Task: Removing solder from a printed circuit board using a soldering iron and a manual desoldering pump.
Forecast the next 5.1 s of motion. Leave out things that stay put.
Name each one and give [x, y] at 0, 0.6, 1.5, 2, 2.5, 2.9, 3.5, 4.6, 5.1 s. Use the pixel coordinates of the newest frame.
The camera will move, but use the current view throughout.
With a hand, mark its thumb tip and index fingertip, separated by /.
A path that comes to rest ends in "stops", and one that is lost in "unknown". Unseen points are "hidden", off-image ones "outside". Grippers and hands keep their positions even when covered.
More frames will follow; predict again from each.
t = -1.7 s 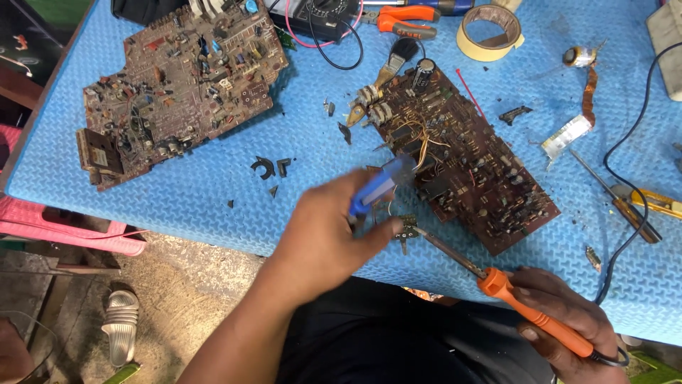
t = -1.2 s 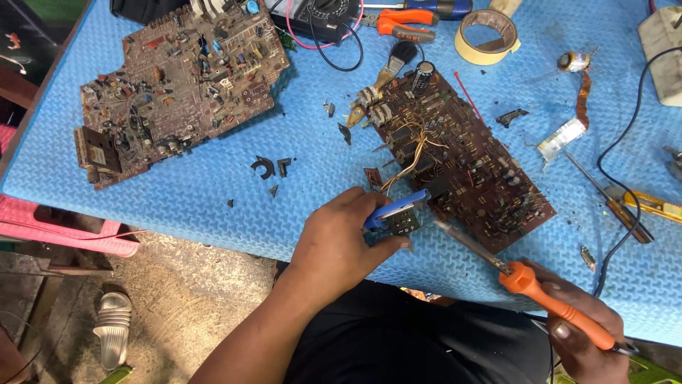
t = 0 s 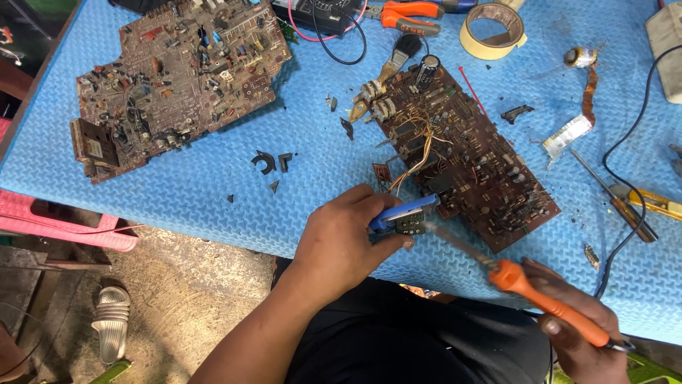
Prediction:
orange soldering iron: [521, 286] [517, 285] [515, 287] [513, 288] [509, 289] [505, 291] [505, 293] [512, 290] [507, 292]
right hand: [543, 316]/[534, 285] [538, 313]/[532, 280] [533, 314]/[526, 283] [529, 315]/[526, 283] [524, 321]/[521, 285] [517, 326]/[518, 292] [520, 325]/[518, 293] [534, 318]/[531, 289] [522, 323]/[520, 289]

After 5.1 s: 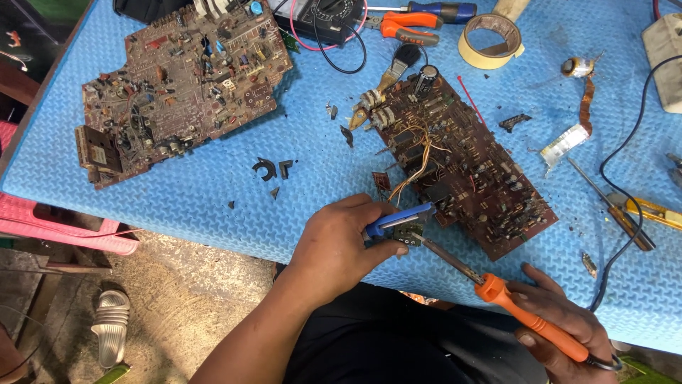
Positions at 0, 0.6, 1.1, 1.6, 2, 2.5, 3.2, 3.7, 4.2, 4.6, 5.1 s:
orange soldering iron: [504, 300] [528, 296] [509, 304] [500, 305] [495, 306] stops
blue and silver desoldering pump: [389, 222] [389, 217] [388, 215] [388, 215] [387, 215] [386, 215] [263, 161] [267, 178] [261, 170] [270, 181] [279, 174]
left hand: [405, 253]/[397, 216] [406, 250]/[397, 214] [406, 253]/[394, 211] [405, 253]/[394, 211] [405, 253]/[394, 211] [404, 255]/[392, 213] [262, 147]/[281, 131] [188, 153]/[284, 208] [232, 146]/[260, 131] [244, 148]/[252, 142] [242, 143]/[269, 136]
right hand: [520, 331]/[518, 297] [558, 325]/[552, 291] [534, 333]/[528, 298] [521, 330]/[514, 300] [509, 334]/[506, 300] stops

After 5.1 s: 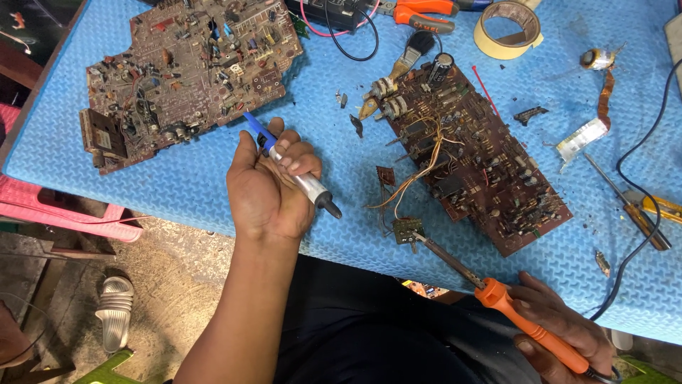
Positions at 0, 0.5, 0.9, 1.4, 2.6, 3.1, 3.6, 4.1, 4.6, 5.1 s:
blue and silver desoldering pump: [286, 164] [289, 157] [278, 130] [280, 130] [248, 134] [266, 144] [287, 145] [372, 194] [318, 170] [403, 217]
left hand: [248, 131]/[276, 125] [266, 131]/[279, 119] [298, 137]/[300, 129] [300, 140]/[300, 129] [205, 104]/[267, 137] [238, 116]/[279, 139] [239, 111]/[304, 126] [392, 237]/[390, 199] [319, 166]/[342, 145] [408, 254]/[397, 206]

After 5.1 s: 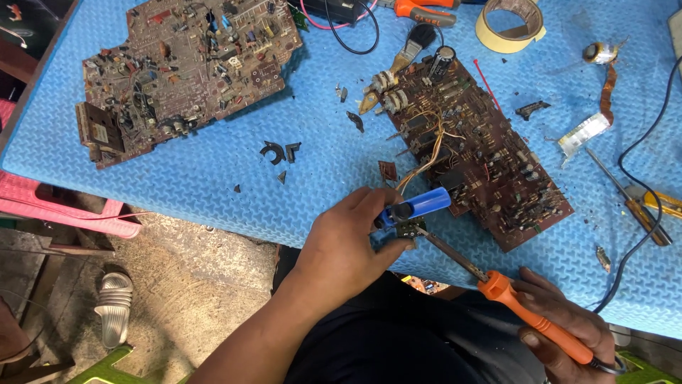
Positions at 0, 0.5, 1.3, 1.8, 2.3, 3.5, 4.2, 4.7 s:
orange soldering iron: [507, 298] [513, 297] [511, 300] [516, 302] [533, 293] [517, 292] stops
left hand: [410, 249]/[399, 200] [408, 243]/[402, 201] [408, 242]/[406, 201] [406, 239]/[408, 200] [403, 237]/[412, 199] [408, 232]/[414, 195] stops
right hand: [523, 327]/[523, 293] [536, 328]/[533, 297] [525, 330]/[526, 301] [532, 335]/[529, 306] [559, 321]/[557, 287] [534, 326]/[529, 287] stops

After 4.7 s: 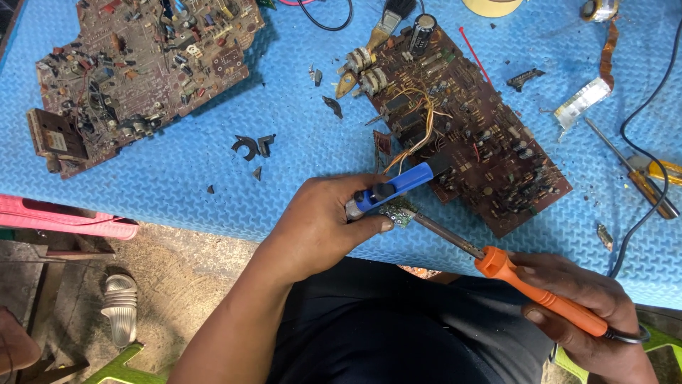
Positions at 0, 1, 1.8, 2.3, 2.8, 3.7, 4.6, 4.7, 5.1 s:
blue and silver desoldering pump: [384, 191] [383, 190] [292, 149] [312, 168] [386, 205] [283, 166] [307, 188] [308, 190] [329, 217]
left hand: [389, 223]/[393, 186] [390, 224]/[393, 183] [316, 149]/[325, 100] [351, 169]/[350, 133] [393, 237]/[389, 190] [301, 168]/[312, 124] [328, 194]/[341, 177] [330, 198]/[343, 181] [367, 217]/[366, 221]
right hand: [529, 311]/[521, 273] [536, 310]/[532, 275] [530, 314]/[528, 274] [531, 313]/[528, 276] [540, 314]/[537, 274] [538, 309]/[539, 271] [536, 306]/[529, 269] stops

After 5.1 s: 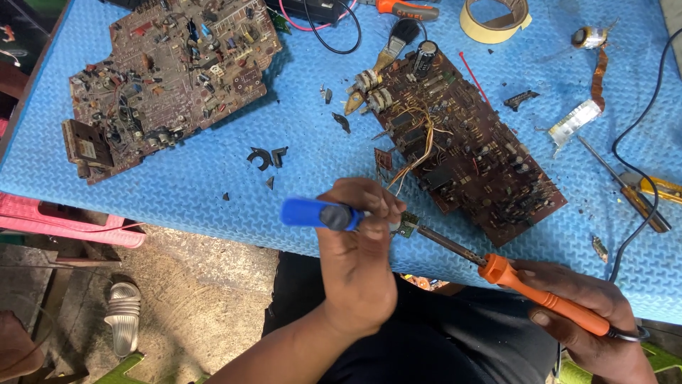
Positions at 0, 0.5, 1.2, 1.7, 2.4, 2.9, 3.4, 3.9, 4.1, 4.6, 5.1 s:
orange soldering iron: [510, 279] [510, 280] [516, 276] [538, 272] [520, 271] [513, 274] [504, 282] stops
blue and silver desoldering pump: [343, 218] [378, 215] [392, 210] [394, 206] [397, 206] [396, 205] [394, 206] [284, 154] [263, 151] [234, 175] [245, 171]
small green circuit board with wires: [407, 225] [405, 224] [402, 224] [402, 219] [406, 219] [402, 220] [398, 224] [392, 226] stops
left hand: [378, 218]/[376, 221] [411, 211]/[416, 210] [396, 235]/[398, 189] [406, 234]/[388, 194] [411, 237]/[389, 193] [407, 237]/[391, 191] [403, 245]/[387, 192] [281, 163]/[313, 122] [247, 149]/[289, 118] [192, 159]/[253, 201] [218, 149]/[231, 152]
right hand: [533, 313]/[526, 280] [535, 315]/[531, 280] [541, 309]/[530, 265] [572, 300]/[568, 271] [549, 298]/[544, 265] [537, 304]/[532, 268] [522, 315]/[521, 285] [523, 319]/[516, 281] stops

